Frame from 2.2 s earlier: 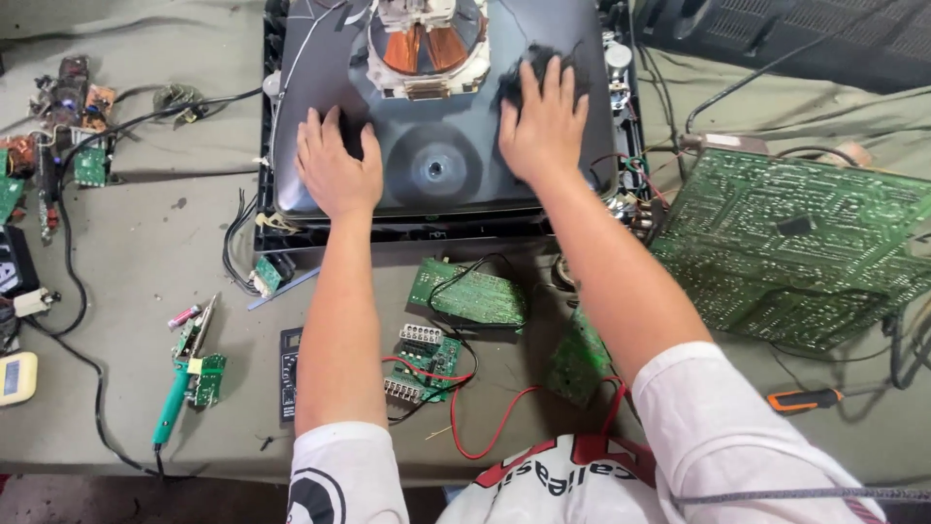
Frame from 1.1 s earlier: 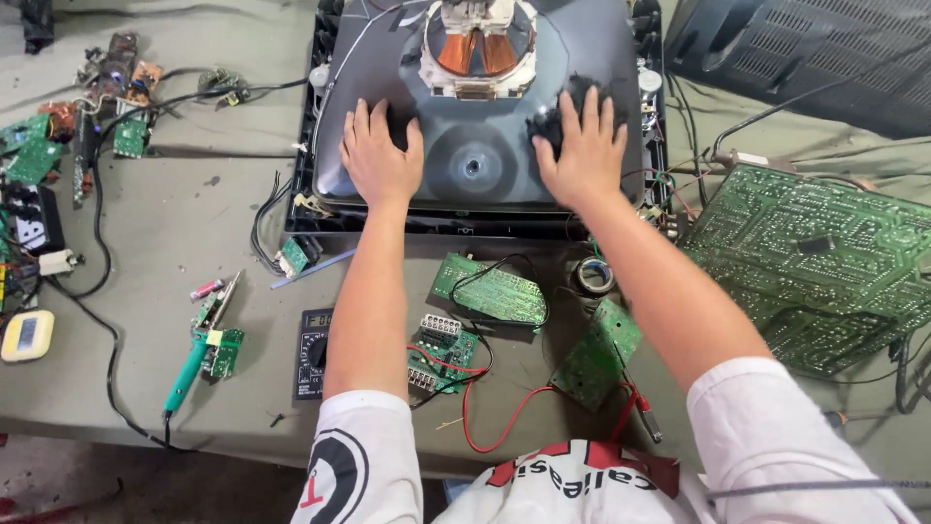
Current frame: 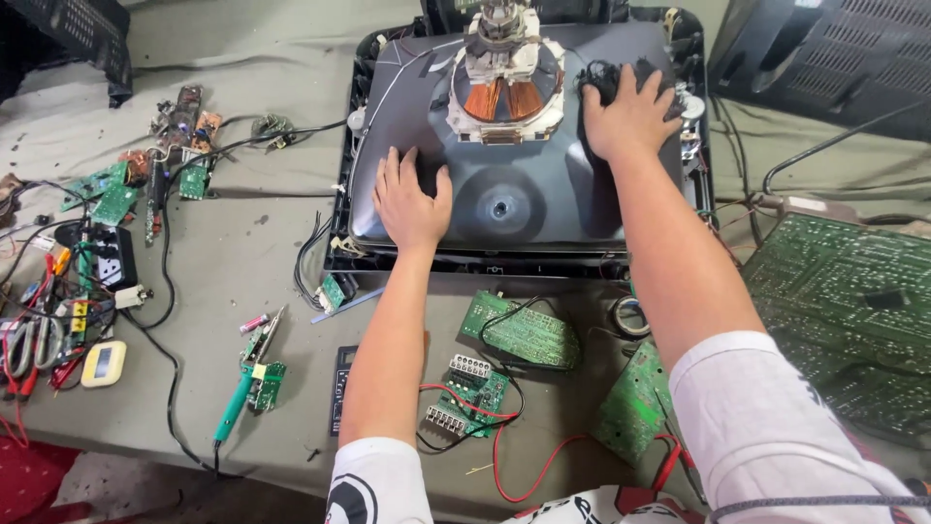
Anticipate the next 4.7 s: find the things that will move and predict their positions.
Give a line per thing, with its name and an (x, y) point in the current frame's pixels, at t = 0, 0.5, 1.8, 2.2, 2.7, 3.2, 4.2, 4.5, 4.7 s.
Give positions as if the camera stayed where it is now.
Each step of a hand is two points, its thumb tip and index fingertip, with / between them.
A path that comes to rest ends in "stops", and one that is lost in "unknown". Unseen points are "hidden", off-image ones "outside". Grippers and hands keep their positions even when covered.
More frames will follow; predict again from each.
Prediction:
black cleaning rag: (626, 96) (625, 125) (620, 98) (623, 116) (607, 150) (606, 102) (589, 132) (599, 104) (599, 117)
right hand: (592, 86)/(631, 66) (587, 126)/(626, 99) (584, 95)/(623, 68) (585, 116)/(622, 87) (562, 172)/(600, 126) (541, 149)/(584, 78) (521, 181)/(575, 96) (527, 151)/(581, 70) (527, 150)/(591, 84)

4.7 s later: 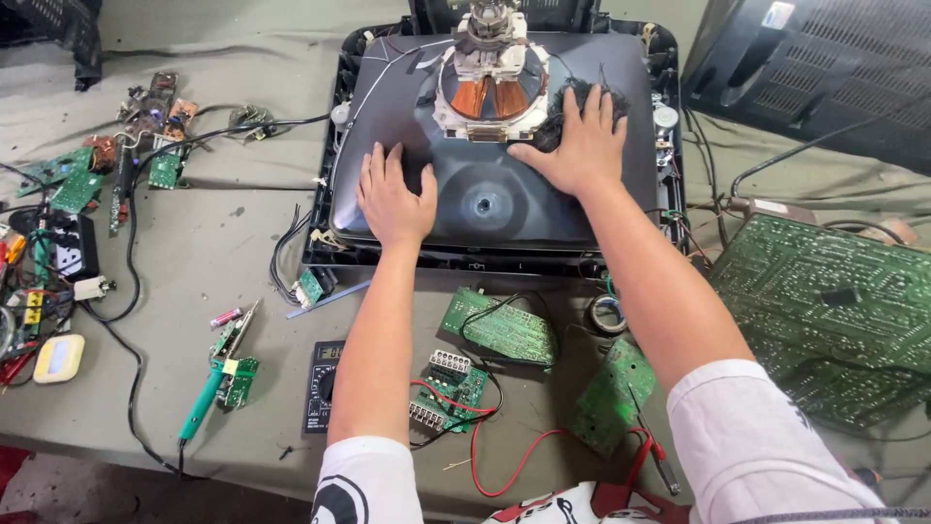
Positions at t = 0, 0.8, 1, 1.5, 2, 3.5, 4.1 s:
black cleaning rag: (579, 119) (530, 183) (517, 186) (495, 185) (479, 182) (487, 196) (567, 151)
left hand: (426, 169)/(399, 147) (430, 172)/(398, 149) (430, 173)/(399, 150) (426, 170)/(400, 148) (424, 169)/(399, 147) (430, 180)/(406, 154) (426, 194)/(402, 162)
right hand: (509, 148)/(572, 88) (481, 235)/(508, 165) (477, 237)/(495, 166) (462, 230)/(481, 163) (450, 229)/(459, 164) (466, 253)/(455, 182) (513, 198)/(557, 123)

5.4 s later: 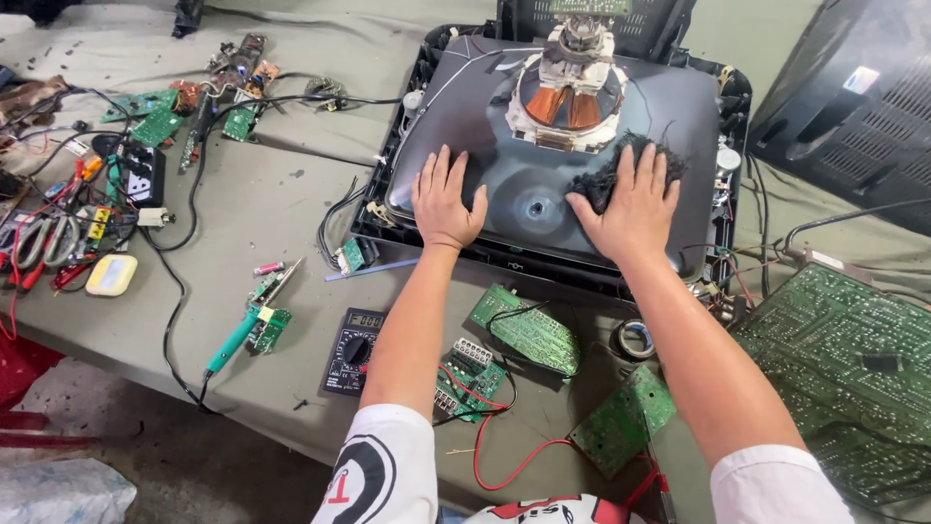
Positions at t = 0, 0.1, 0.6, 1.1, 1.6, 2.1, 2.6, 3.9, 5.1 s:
black cleaning rag: (628, 178) (618, 185) (514, 180) (520, 189) (567, 197) (499, 179) (487, 172) (493, 175) (463, 162)
right hand: (570, 202)/(630, 149) (559, 216)/(614, 158) (494, 228)/(489, 170) (498, 238)/(489, 178) (534, 251)/(539, 188) (486, 240)/(475, 165) (480, 237)/(464, 164) (591, 181)/(622, 153) (591, 185)/(623, 155)

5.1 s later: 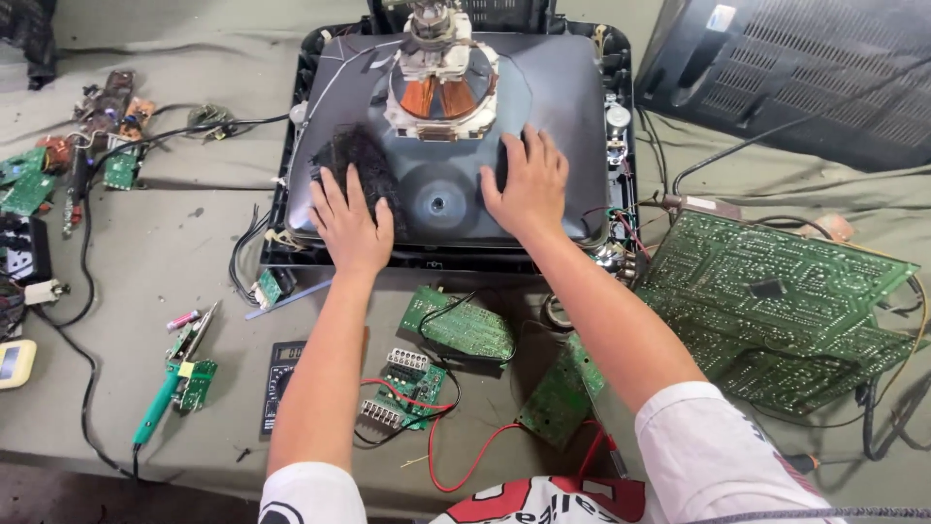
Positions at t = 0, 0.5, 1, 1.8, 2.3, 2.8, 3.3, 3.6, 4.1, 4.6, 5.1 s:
black cleaning rag: (354, 172) (358, 122) (348, 149) (341, 130) (332, 161) (339, 196) (343, 129) (338, 154) (337, 178) (346, 120) (337, 178)
left hand: (384, 205)/(351, 167) (374, 149)/(357, 110) (366, 179)/(348, 141) (356, 131)/(339, 105) (354, 172)/(331, 142) (376, 213)/(347, 181) (364, 128)/(346, 105) (366, 165)/(338, 142) (369, 204)/(342, 169) (366, 129)/(347, 101) (370, 198)/(337, 168)

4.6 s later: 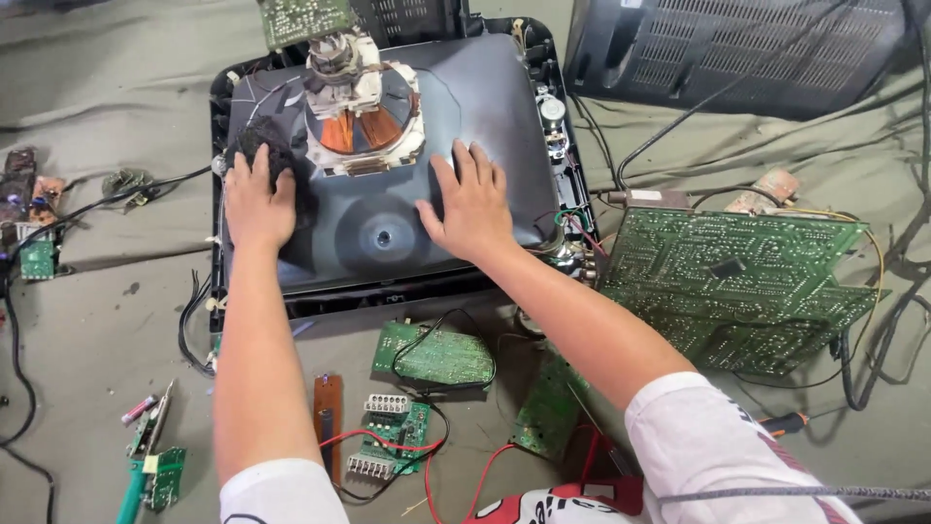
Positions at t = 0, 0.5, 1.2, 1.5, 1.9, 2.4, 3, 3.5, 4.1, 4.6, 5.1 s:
black cleaning rag: (266, 167) (266, 234) (267, 167) (262, 184) (277, 235) (276, 175) (266, 201) (278, 253) (269, 174) (270, 224) (274, 214)
left hand: (290, 174)/(264, 147) (308, 247)/(264, 223) (293, 161)/(260, 138) (289, 176)/(254, 155) (324, 249)/(282, 221) (308, 190)/(284, 158) (302, 213)/(267, 188) (329, 262)/(280, 236) (297, 171)/(263, 148) (308, 233)/(264, 212) (321, 223)/(278, 197)

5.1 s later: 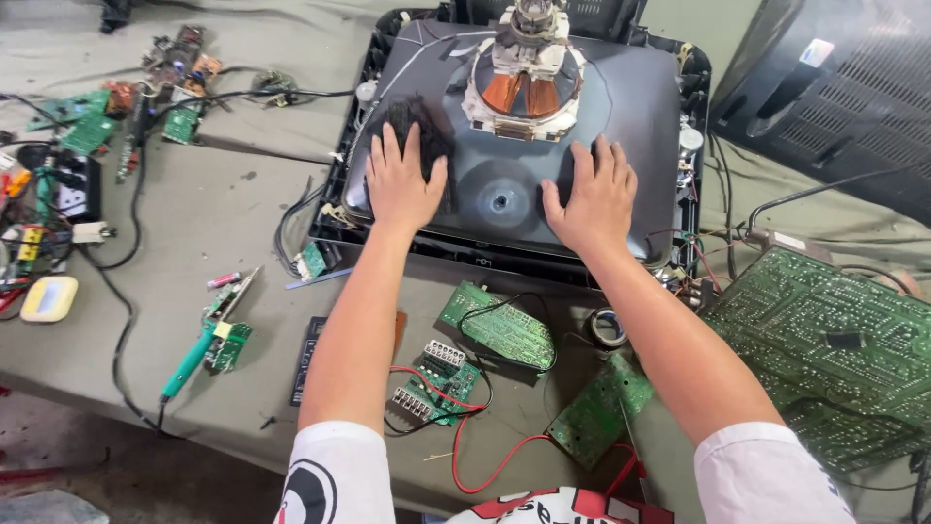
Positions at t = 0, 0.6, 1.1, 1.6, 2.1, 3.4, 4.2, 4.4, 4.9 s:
black cleaning rag: (407, 141) (413, 103) (395, 171) (412, 138) (407, 118) (425, 131) (423, 110) (417, 124) (427, 184)
left hand: (444, 164)/(415, 128) (438, 100)/(411, 78) (426, 185)/(392, 155) (443, 155)/(416, 124) (430, 108)/(401, 87) (462, 147)/(436, 114) (447, 110)/(421, 83) (449, 131)/(421, 104) (472, 215)/(436, 176)

